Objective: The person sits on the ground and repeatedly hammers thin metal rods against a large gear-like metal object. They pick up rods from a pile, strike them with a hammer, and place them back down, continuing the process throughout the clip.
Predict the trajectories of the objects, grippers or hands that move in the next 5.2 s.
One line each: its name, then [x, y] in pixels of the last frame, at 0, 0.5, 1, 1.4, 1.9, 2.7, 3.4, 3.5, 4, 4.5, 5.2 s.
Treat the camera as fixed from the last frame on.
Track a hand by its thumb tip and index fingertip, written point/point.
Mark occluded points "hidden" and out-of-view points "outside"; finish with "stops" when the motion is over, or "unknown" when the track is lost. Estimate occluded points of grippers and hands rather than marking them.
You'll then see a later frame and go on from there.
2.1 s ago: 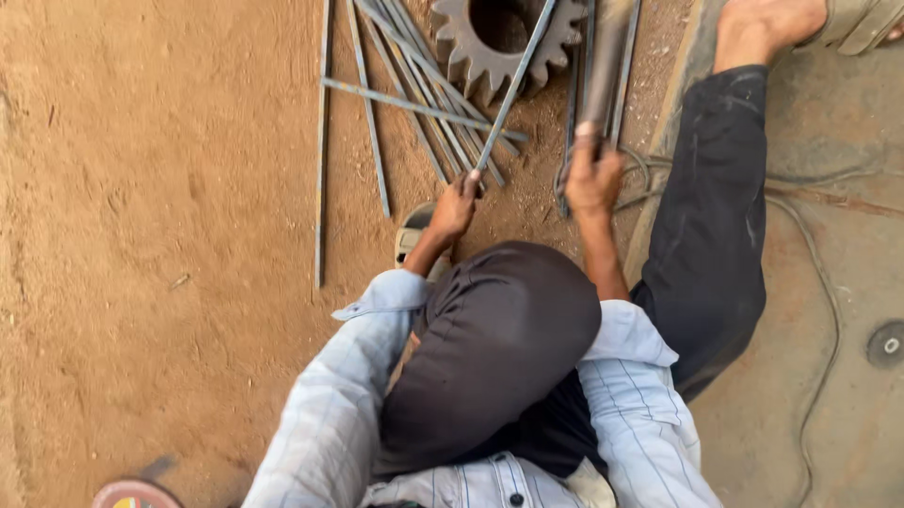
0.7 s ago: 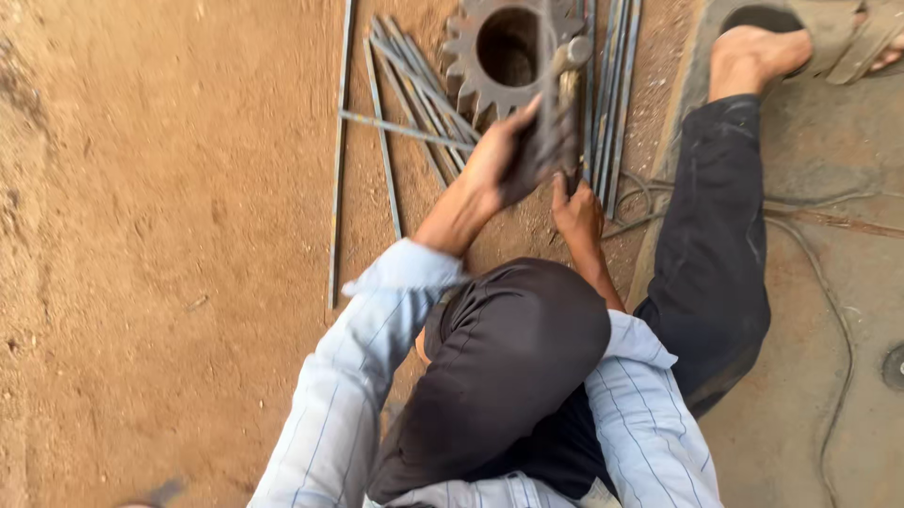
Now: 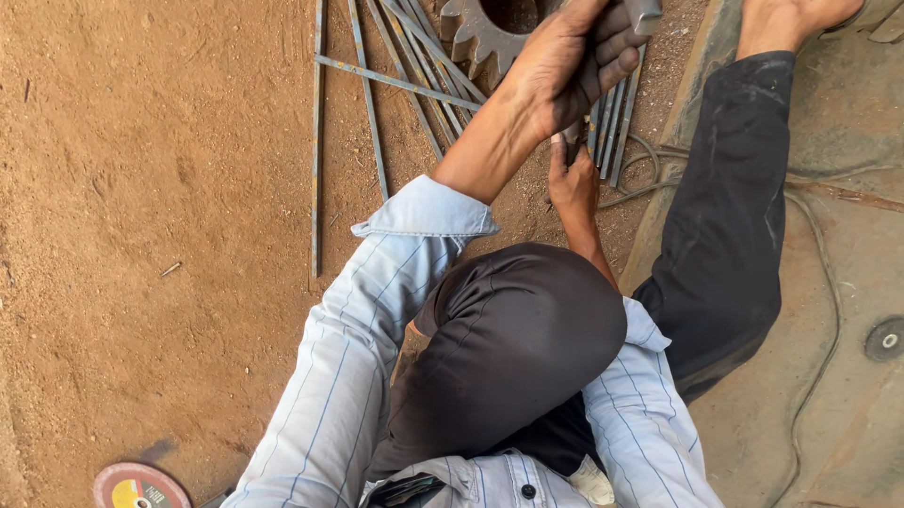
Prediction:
hammer with wooden handle: [572, 138] [573, 142] [584, 63] [713, 45] [615, 17] [581, 43] [574, 145] [574, 146] [576, 71] [655, 45] [574, 42]
thin square metal rod: [638, 8] [619, 26] [493, 96] [480, 114] [465, 121] [562, 8] [638, 13] [637, 13] [509, 57] [495, 99] [466, 127]
left hand: outside [591, 1]/[616, 16] [414, 238]/[408, 275] [390, 284]/[389, 311] [380, 279]/[377, 305] [547, 41]/[582, 54] outside/[637, 19] outside/[638, 19] [478, 134]/[490, 151] [410, 250]/[407, 247] [403, 256]/[396, 247]
right hand: [556, 135]/[566, 144] [553, 132]/[564, 138] [573, 124]/[554, 148] [650, 126]/[623, 113] [591, 91]/[587, 94] [558, 132]/[564, 151] [556, 134]/[568, 137] [556, 134]/[568, 136] [558, 135]/[554, 155] [616, 131]/[601, 123] [564, 120]/[571, 128]

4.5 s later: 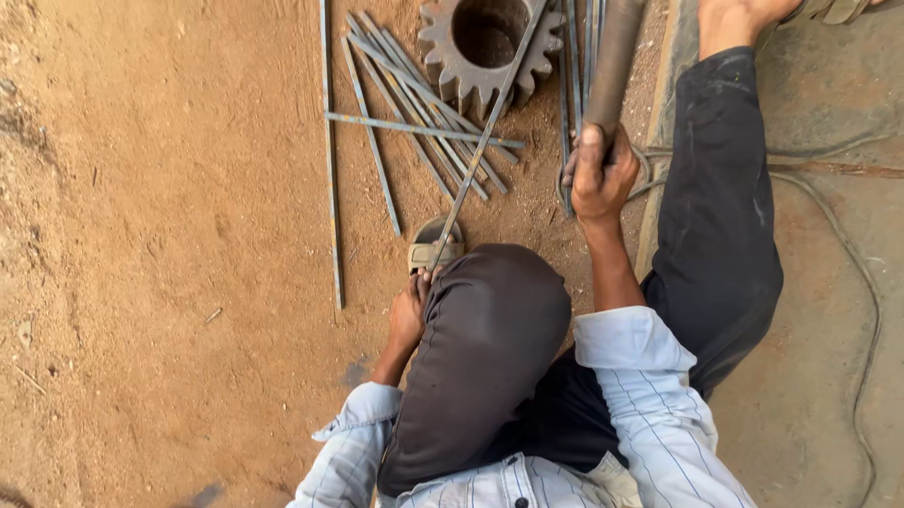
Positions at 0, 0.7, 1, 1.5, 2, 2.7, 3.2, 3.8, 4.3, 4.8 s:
hammer with wooden handle: [614, 59] [549, 70] [551, 78] [557, 67] [554, 83] [563, 72] [565, 59] [561, 100] [623, 54] [600, 54]
thin square metal rod: [487, 130] [465, 159] [388, 217] [215, 201] [499, 52] [545, 31] outside [523, 63] [492, 120] [501, 132]
left hand: [425, 277]/[423, 275] [420, 284]/[414, 278] [308, 345]/[299, 342] [273, 211]/[227, 205] [466, 157]/[457, 174] [528, 107]/[560, 101] [588, 10]/[620, 42] [504, 138]/[523, 156] [441, 264]/[440, 291] [443, 282]/[444, 293]
right hand: [592, 139]/[581, 135] [551, 139]/[561, 145] [546, 140]/[560, 150] [548, 129]/[564, 144] [543, 143]/[556, 165] [545, 160]/[563, 166] [554, 169]/[567, 167] [561, 158]/[558, 168] [599, 137]/[584, 144] [579, 129]/[580, 141]

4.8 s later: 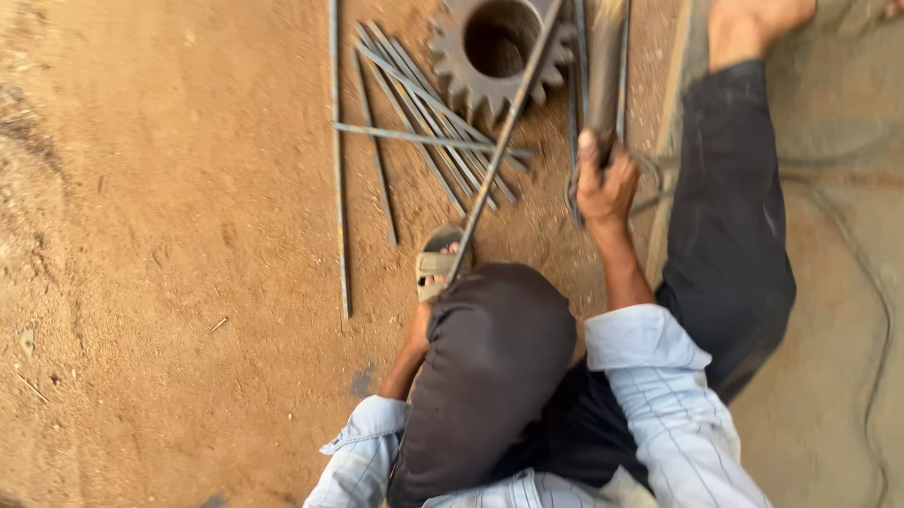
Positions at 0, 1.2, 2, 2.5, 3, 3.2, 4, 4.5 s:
hammer with wooden handle: [605, 68] [669, 73] [565, 145] [563, 166] [561, 163] [561, 163] [658, 73] [579, 95]
thin square metal rod: [504, 141] [484, 156] [548, 23] [591, 37] [597, 39] [584, 50] [494, 143] [499, 112]
left hand: [446, 289]/[447, 300] [410, 300]/[404, 331] [537, 43]/[576, 44] [559, 18]/[604, 16] [569, 14]/[597, 32] [555, 26]/[581, 43] [446, 276]/[439, 276] [457, 238]/[466, 244]
right hand: [585, 140]/[585, 151] [606, 138]/[593, 139] [553, 176]/[564, 193] [544, 177]/[558, 190] [543, 177]/[558, 189] [542, 173]/[556, 181] [615, 148]/[597, 140] [572, 165]/[585, 181]

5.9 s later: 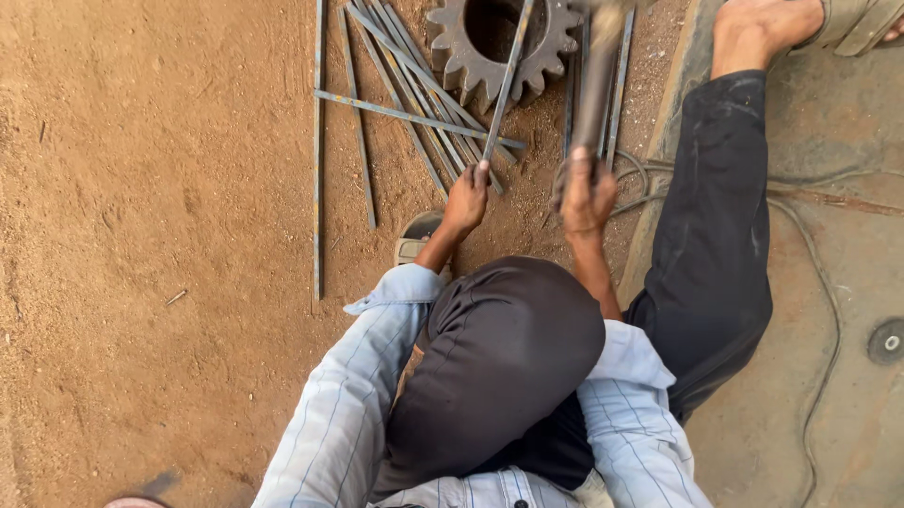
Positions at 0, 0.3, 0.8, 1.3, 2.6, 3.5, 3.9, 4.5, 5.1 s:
hammer with wooden handle: [595, 85] [613, 79] [566, 94] [565, 170] [566, 177] [636, 68] [593, 68] [570, 89] [565, 162]
thin square metal rod: [508, 78] [508, 92] [529, 85] [633, 44] [629, 53] [478, 147] [478, 143] [485, 88] [619, 28]
left hand: [487, 156]/[487, 177] [477, 181]/[476, 198] [508, 127]/[536, 140] [600, 23]/[647, 28] [608, 28]/[633, 53] [401, 290]/[397, 319] [399, 299]/[396, 329] [431, 214]/[442, 238] [583, 16]/[622, 17]
right hand: [580, 155]/[563, 168] [581, 134]/[572, 138] [551, 159]/[564, 171] [549, 162]/[562, 167] [549, 162]/[560, 167] [610, 148]/[591, 148] [572, 136]/[576, 144] [558, 157]/[572, 168] [550, 166]/[565, 176]

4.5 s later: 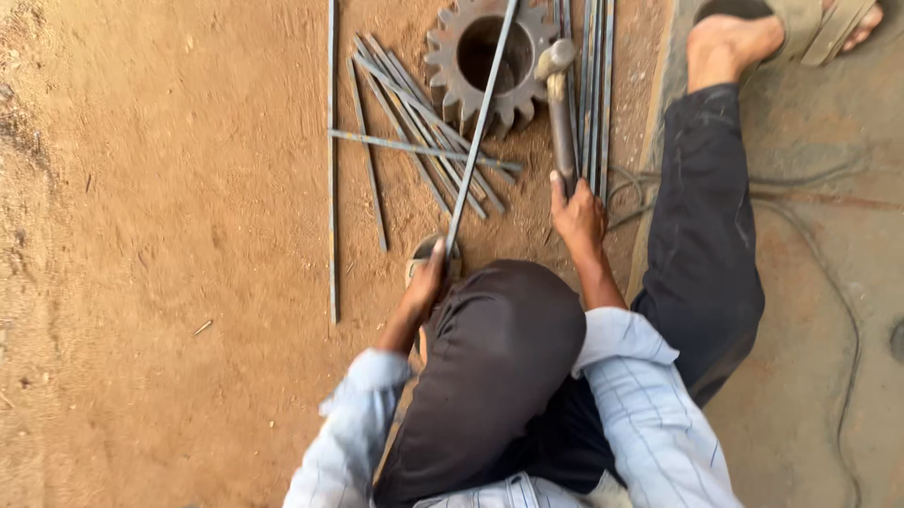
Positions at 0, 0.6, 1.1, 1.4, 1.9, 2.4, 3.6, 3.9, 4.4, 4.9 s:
hammer with wooden handle: [561, 116] [563, 182] [561, 185] [562, 187] [558, 129] [655, 105] [556, 116] [563, 168] [562, 178] [561, 177]
thin square metal rod: [482, 120] [592, 58] [599, 66] [600, 67] [483, 153] [484, 176] [525, 67] [588, 44] [591, 49] [580, 54]
left hand: [439, 238]/[450, 261] [559, 50]/[594, 48] [560, 59]/[580, 68] [562, 57]/[589, 64] [445, 257]/[452, 278] [422, 316]/[425, 349] [511, 113]/[546, 108] [560, 30]/[589, 45] [555, 46]/[594, 38] [546, 48]/[590, 41]
right hand: [555, 178]/[570, 188] [548, 187]/[564, 196] [546, 187]/[560, 191] [547, 187]/[560, 190] [558, 182]/[552, 197] [617, 165]/[602, 160] [550, 180]/[564, 195] [549, 184]/[564, 198] [548, 186]/[562, 199] [546, 183]/[557, 194]

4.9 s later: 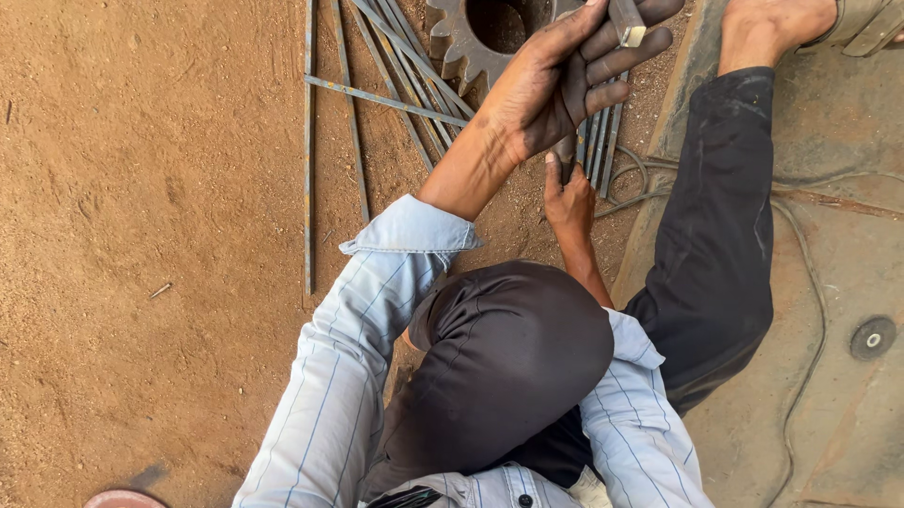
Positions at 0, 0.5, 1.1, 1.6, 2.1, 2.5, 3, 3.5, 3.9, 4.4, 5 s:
hammer with wooden handle: [565, 150] [567, 94] [622, 69] [589, 66] [564, 70] [565, 76] [568, 38] [572, 41] stops
thin square metal rod: [624, 17] [518, 58] [480, 115] [478, 114] [472, 96] [537, 25] [633, 27] [644, 38] [647, 49] [642, 53] [605, 58]
left hand: [586, 4]/[638, 1] [499, 94]/[522, 122] [409, 247]/[410, 255] [403, 279]/[394, 265] [390, 264]/[396, 260] [508, 88]/[549, 96] [602, 28]/[638, 52] [606, 34]/[641, 38] [610, 33]/[638, 50] [609, 37]/[637, 65] [583, 50]/[619, 86]
right hand: [549, 155]/[557, 167] [552, 155]/[551, 169] [598, 145]/[583, 141] [574, 133]/[572, 141] [551, 143]/[563, 159] [549, 144]/[571, 151] [550, 155]/[570, 144] [552, 152]/[570, 149] [553, 151]/[569, 152] [560, 142]/[574, 147] outside/[722, 7]

